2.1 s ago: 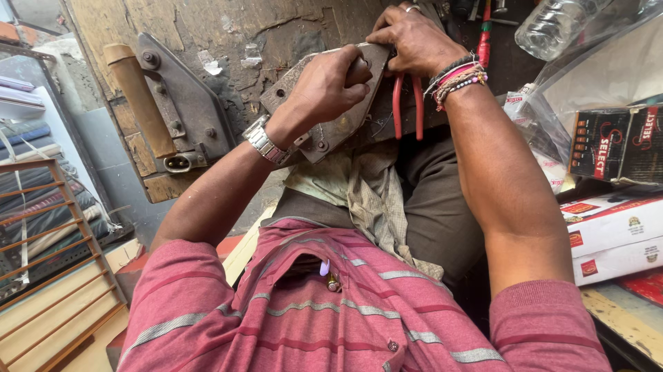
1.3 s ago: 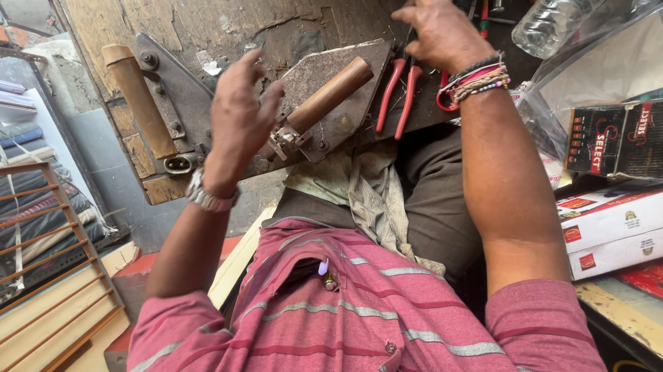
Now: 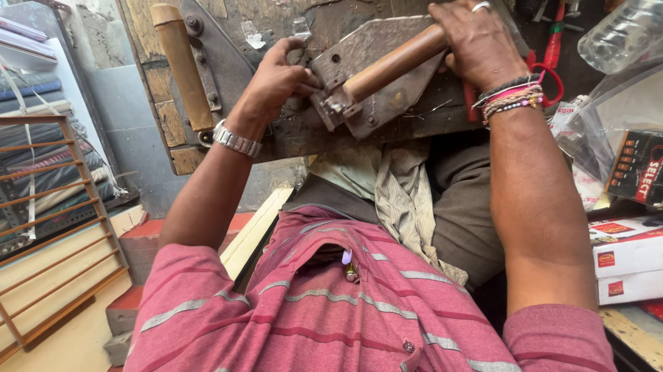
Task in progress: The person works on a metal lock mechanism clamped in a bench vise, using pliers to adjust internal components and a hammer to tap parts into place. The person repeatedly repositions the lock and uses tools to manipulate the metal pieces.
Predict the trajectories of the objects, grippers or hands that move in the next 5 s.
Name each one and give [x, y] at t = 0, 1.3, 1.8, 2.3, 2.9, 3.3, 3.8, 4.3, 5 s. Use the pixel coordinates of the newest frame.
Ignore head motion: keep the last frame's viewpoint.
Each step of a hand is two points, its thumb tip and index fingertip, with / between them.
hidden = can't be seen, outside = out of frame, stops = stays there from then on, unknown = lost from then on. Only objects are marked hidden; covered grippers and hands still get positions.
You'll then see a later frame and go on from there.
rusty clothes iron with dark brown wooden handle and open terminal: [379, 72] [371, 60] [371, 59] [379, 58] [388, 52] stops
left hand: [309, 74]/[304, 43] [295, 64]/[307, 56] [295, 65]/[307, 57] [295, 60]/[299, 48] [318, 103]/[312, 70] [326, 102]/[321, 69] stops
right hand: [449, 61]/[435, 9] [442, 57]/[445, 9] [462, 44]/[464, 9] unknown

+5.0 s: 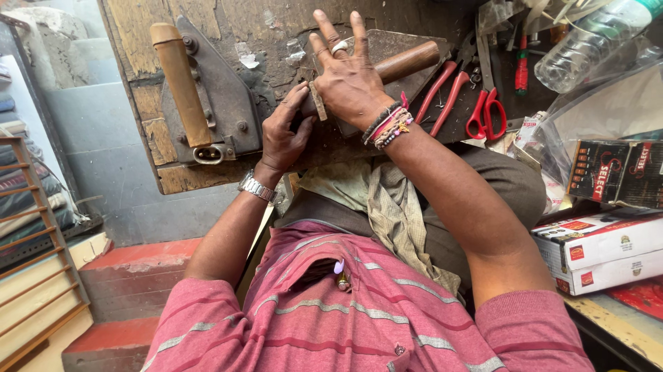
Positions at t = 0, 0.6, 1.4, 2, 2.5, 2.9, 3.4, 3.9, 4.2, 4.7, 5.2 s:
rusty clothes iron with dark brown wooden handle and open terminal: [373, 72] [367, 72] [368, 74] [372, 74] [373, 73] [373, 73] [374, 74] [359, 79] stops
red-handled pliers: [450, 81] [450, 81] [450, 81] [450, 81] [450, 81] [450, 81] [450, 81] [450, 81] [456, 77] [464, 71] [469, 70]
left hand: [312, 117]/[305, 87] [304, 118]/[298, 89] [305, 119]/[299, 88] [308, 117]/[301, 87] [308, 118]/[302, 87] [309, 118]/[302, 87] [307, 117]/[301, 86] [298, 123]/[288, 86] [292, 125]/[283, 83] [313, 132]/[279, 78] [316, 120]/[291, 68]
right hand: [331, 82]/[337, 86] [322, 87]/[324, 86] [321, 93]/[322, 97] [322, 81]/[325, 83] [324, 83]/[327, 83] [331, 85]/[331, 85] [325, 77]/[328, 84] [437, 101]/[431, 94] [422, 119]/[415, 116] [428, 107]/[432, 102] [382, 116]/[390, 110]

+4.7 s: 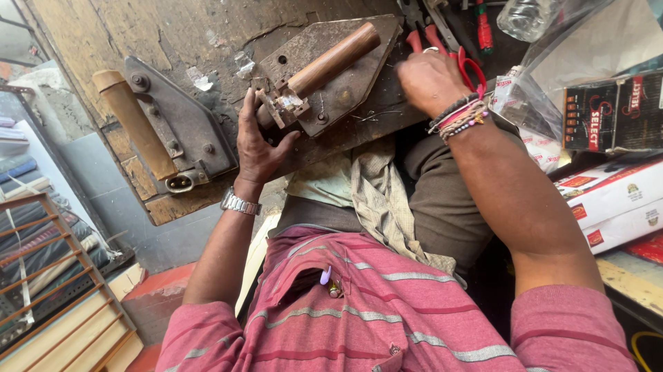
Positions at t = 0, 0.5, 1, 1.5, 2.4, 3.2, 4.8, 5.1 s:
rusty clothes iron with dark brown wooden handle and open terminal: [321, 69] [326, 70] [325, 40] [319, 35] [319, 35] [319, 35] [333, 30] [339, 40]
left hand: [296, 134]/[247, 90] [297, 122]/[255, 77] [307, 97]/[265, 41] [302, 120]/[297, 113] [313, 108]/[319, 110] [263, 113]/[263, 113] [362, 22]/[329, 13] [371, 29]/outside
right hand: [408, 84]/[411, 78] [363, 103]/[368, 96] [373, 57]/[371, 35] [360, 59]/[374, 44] [326, 109]/[321, 100] [371, 89]/[374, 80] [343, 102]/[345, 94] [345, 100]/[343, 94]

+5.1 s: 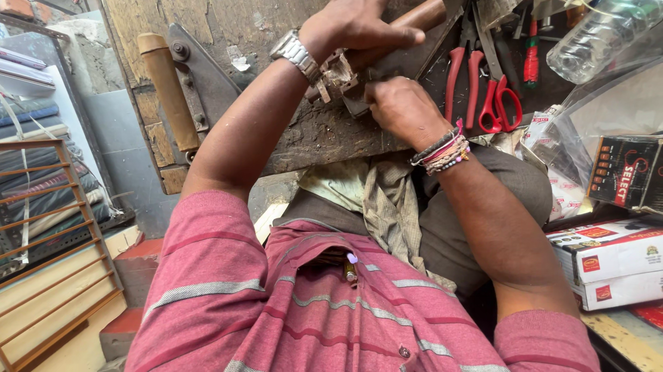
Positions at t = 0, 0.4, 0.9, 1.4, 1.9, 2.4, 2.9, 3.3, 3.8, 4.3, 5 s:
rusty clothes iron with dark brown wooden handle and open terminal: [381, 45] [380, 46] [380, 47] [381, 46] [380, 48] [377, 49] [377, 48] [372, 46] [368, 48] [364, 47] [362, 48]
left hand: [415, 40]/outside [309, 90]/[284, 65] [314, 108]/[300, 82] [316, 107]/[303, 79] [316, 108]/[302, 77] [315, 109]/[302, 80] [315, 105]/[302, 80] [313, 101]/[300, 75] [307, 103]/[318, 69] [308, 107]/[321, 77] [308, 108]/[314, 85]
right hand: [374, 106]/[373, 99] [355, 110]/[348, 79] [360, 125]/[343, 75] [353, 127]/[339, 78] [367, 117]/[334, 82] [371, 112]/[333, 84] [371, 115]/[332, 82] [359, 107]/[331, 87] [360, 111]/[328, 82] [357, 111]/[326, 79] [352, 103]/[327, 84]

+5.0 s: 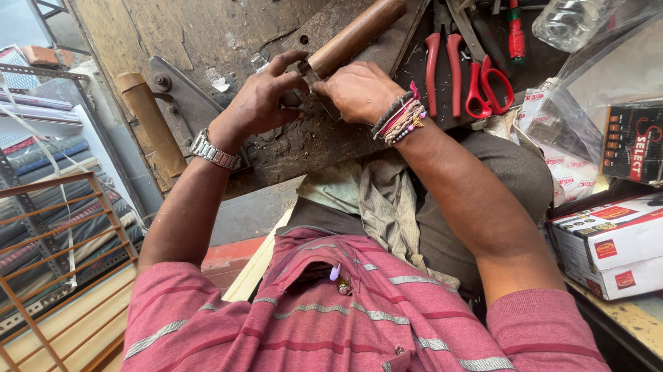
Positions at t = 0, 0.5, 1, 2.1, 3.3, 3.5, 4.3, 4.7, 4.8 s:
rusty clothes iron with dark brown wooden handle and open terminal: [344, 48] [344, 44] [350, 45] [359, 52] stops
left hand: [300, 115]/[301, 91] [298, 111]/[305, 90] [302, 115]/[311, 90] [307, 121]/[300, 53] [310, 123]/[298, 50] [310, 123]/[298, 50] [312, 113]/[290, 87] stops
right hand: [343, 103]/[317, 87] [351, 93]/[328, 81] [339, 101]/[340, 98] [321, 93]/[324, 99] [322, 97]/[320, 95] stops

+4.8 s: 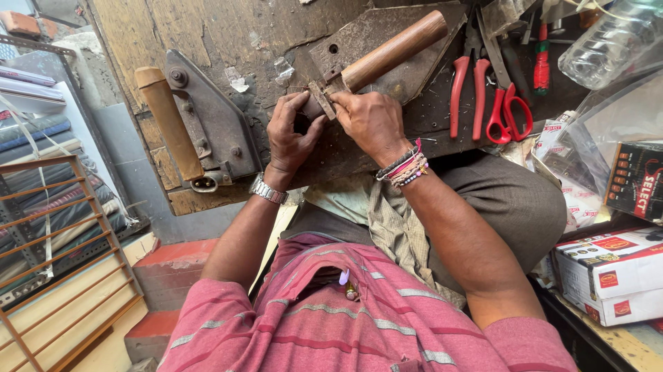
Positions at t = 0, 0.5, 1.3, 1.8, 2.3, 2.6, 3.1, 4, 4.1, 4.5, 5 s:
right hand: [335, 104]/[332, 95] [334, 102]/[331, 92] [334, 101]/[333, 93] [337, 93]/[333, 92] [335, 100]/[331, 90] [336, 102]/[333, 89] [336, 101]/[333, 89] [335, 97]/[330, 88] [335, 100]/[330, 88] [337, 100]/[329, 86] [393, 54]/[398, 60]

